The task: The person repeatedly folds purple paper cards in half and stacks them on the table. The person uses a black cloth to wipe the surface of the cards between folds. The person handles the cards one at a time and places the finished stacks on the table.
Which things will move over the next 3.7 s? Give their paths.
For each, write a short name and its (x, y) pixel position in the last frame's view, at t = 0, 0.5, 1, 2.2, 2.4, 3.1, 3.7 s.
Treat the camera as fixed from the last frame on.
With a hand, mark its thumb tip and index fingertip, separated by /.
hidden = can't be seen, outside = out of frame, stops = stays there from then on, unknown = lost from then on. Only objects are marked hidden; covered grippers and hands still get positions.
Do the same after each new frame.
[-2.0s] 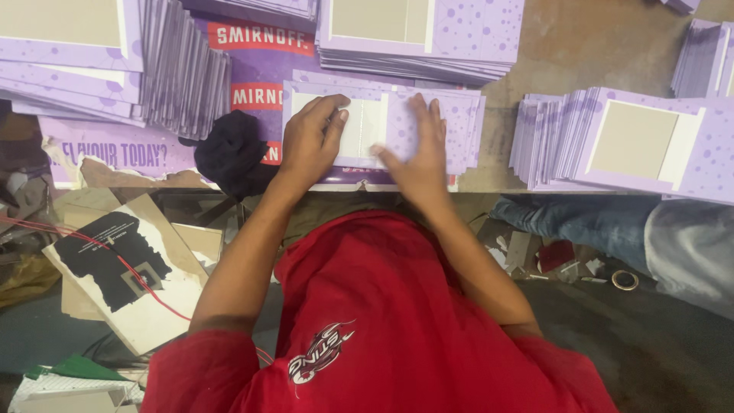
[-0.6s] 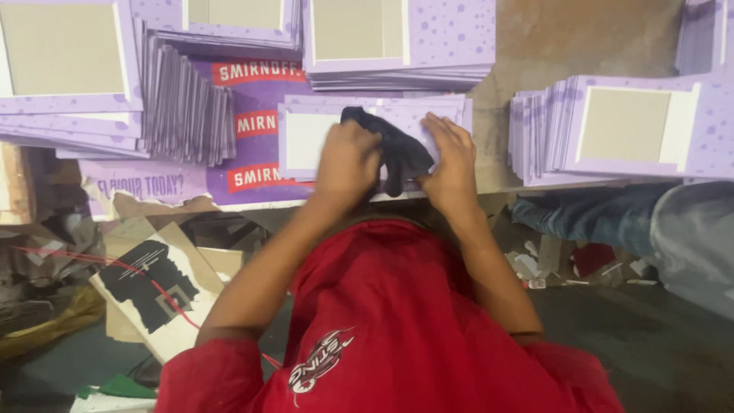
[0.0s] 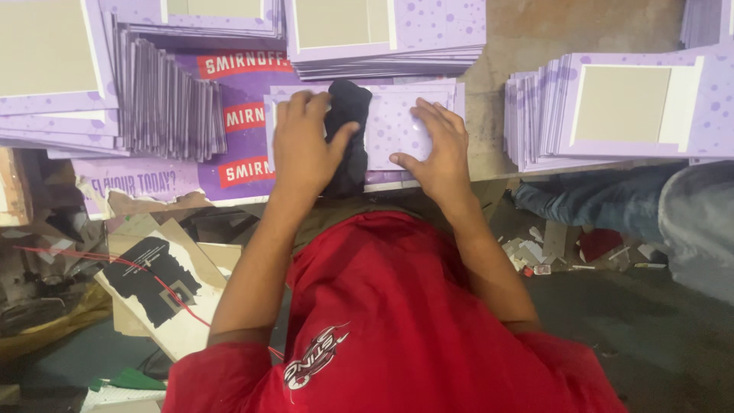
black cloth: (347, 135) (345, 145) (349, 164) (615, 306) (649, 343) outside outside
purple dotted card with white panel: (373, 128) (376, 130) (378, 131) outside outside (539, 139) (615, 150)
left hand: (350, 139)/(330, 116) (341, 140)/(336, 138) (345, 152)/(340, 145) (363, 132)/(358, 131) (356, 131)/(351, 130) (289, 115)/(284, 117) (287, 124)/(285, 114)
right hand: (393, 164)/(415, 114) (392, 160)/(414, 113) (392, 163)/(412, 117) (642, 304)/(625, 294) (702, 328)/(684, 318) outside outside

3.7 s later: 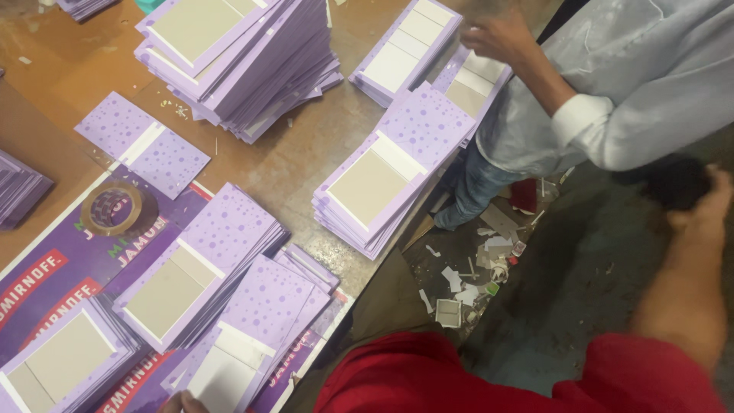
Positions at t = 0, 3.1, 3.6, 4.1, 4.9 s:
black cloth: (674, 184) (712, 95) outside outside outside
purple dotted card with white panel: (243, 342) (254, 354) (254, 354) outside (208, 381)
right hand: (699, 154)/(674, 159) (532, 72)/(552, 62) outside (283, 286)/(261, 272) (272, 290)/(267, 252)

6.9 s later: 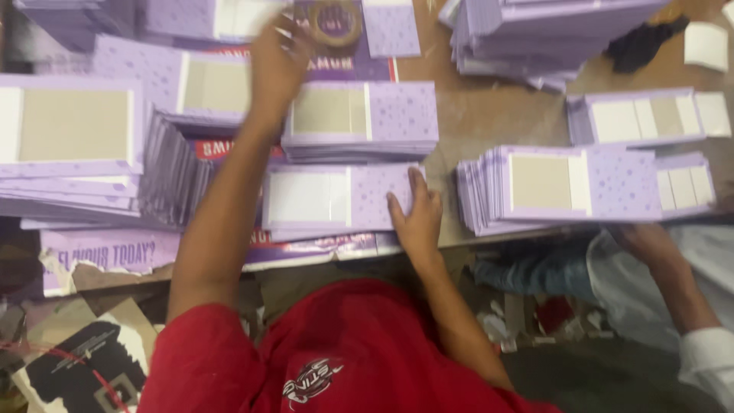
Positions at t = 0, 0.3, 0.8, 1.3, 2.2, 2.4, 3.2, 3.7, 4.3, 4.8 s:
purple dotted card with white panel: (220, 18) (218, 43) stops
left hand: (297, 49)/(292, 38) (343, 175)/(345, 156) (368, 214)/(353, 163) (367, 238)/(363, 173) (367, 236)/(365, 178) (366, 235)/(361, 177) (369, 231)/(375, 176) stops
right hand: (390, 198)/(413, 169) (359, 192)/(373, 158) (411, 198)/(422, 186) (392, 193)/(422, 183) (385, 196)/(405, 184) (414, 178)/(422, 167) (400, 184)/(409, 172) (390, 191)/(416, 172) (390, 188)/(416, 164) (390, 222)/(416, 189)

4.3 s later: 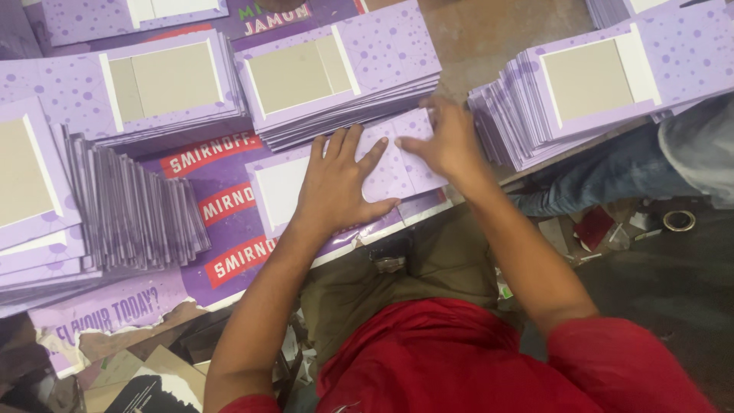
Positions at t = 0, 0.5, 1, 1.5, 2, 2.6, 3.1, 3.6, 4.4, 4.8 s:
purple dotted card with white panel: (347, 172) (345, 170) (345, 174) (348, 178) (348, 180) (351, 177) (345, 178) (352, 169) (365, 202) (348, 184)
left hand: (395, 206)/(381, 141) (394, 206)/(380, 141) (394, 208)/(381, 142) (391, 193)/(364, 133) (364, 164)/(349, 132) (354, 148)/(346, 137) (361, 172)/(347, 129) (373, 202)/(340, 115) (372, 231)/(380, 204) (398, 232)/(385, 168)
right hand: (401, 147)/(424, 108) (413, 187)/(433, 138) (404, 172)/(432, 116) (416, 193)/(438, 142) (393, 117)/(419, 99) (414, 141)/(406, 128) (389, 175)/(381, 165) (409, 167)/(399, 145) (472, 144)/(417, 127) (424, 156)/(410, 132)

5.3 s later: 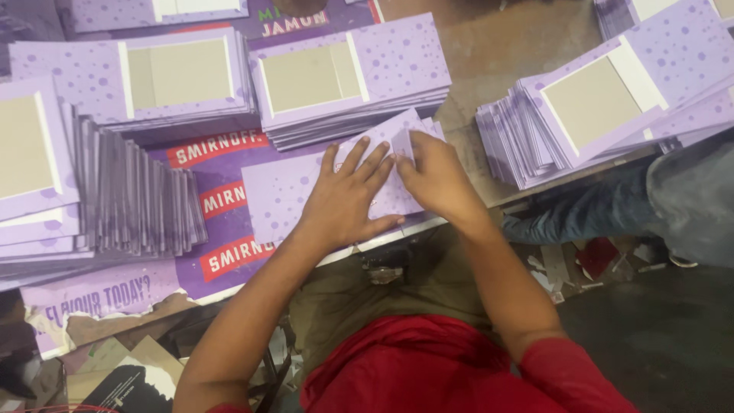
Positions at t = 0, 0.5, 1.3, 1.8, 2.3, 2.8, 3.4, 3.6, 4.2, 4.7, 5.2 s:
purple dotted card with white panel: (338, 193) (342, 188) (341, 188) (341, 188) (339, 190) (345, 191) (350, 186) (352, 188) (359, 175) (337, 191) (334, 189)
left hand: (399, 219)/(387, 156) (399, 224)/(377, 149) (397, 224)/(379, 149) (396, 223)/(379, 151) (388, 204)/(367, 147) (349, 161)/(336, 154) (370, 211)/(336, 161) (369, 197)/(325, 153) (359, 264)/(354, 221) (346, 236)/(350, 203) (417, 204)/(385, 158)
right hand: (405, 159)/(404, 137) (403, 169)/(422, 128) (402, 169)/(411, 129) (395, 153)/(418, 122) (408, 206)/(443, 149) (411, 186)/(410, 162) (409, 189)/(407, 163) (410, 191)/(407, 163) (423, 183)/(424, 156) (422, 161)/(417, 141) (419, 175)/(428, 149)

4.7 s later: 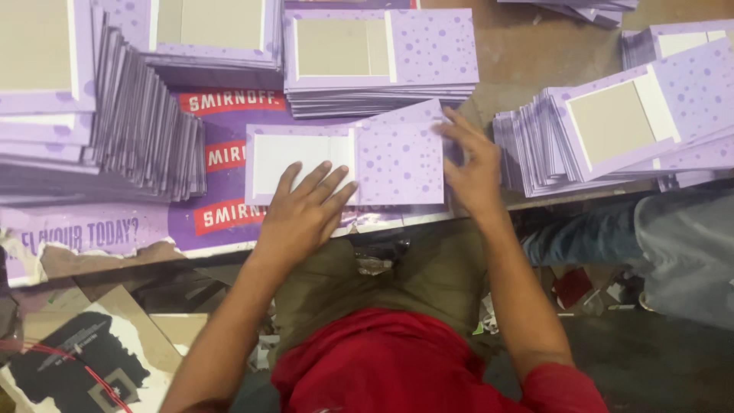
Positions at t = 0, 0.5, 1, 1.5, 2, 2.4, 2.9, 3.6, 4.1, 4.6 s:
purple dotted card with white panel: (346, 165) (342, 165) (337, 169) (338, 166) (353, 175) (346, 176) (352, 167) (404, 33) outside (397, 50)
left hand: (347, 211)/(358, 179) (421, 193)/(399, 143) (337, 210)/(318, 126) (332, 217)/(337, 131) (342, 148)/(355, 122) (343, 147)/(343, 108) (343, 145)/(334, 121) (374, 93)/outside (375, 7)/outside (402, 103)/(397, 68)
right hand: (434, 152)/(434, 131) (428, 167)/(442, 143) (423, 156)/(441, 137) (402, 159)/(435, 138) (378, 197)/(406, 135) (389, 125)/(405, 71) (475, 122)/(477, 92) (483, 13)/(491, 3) (536, 1)/outside (472, 75)/(495, 53)

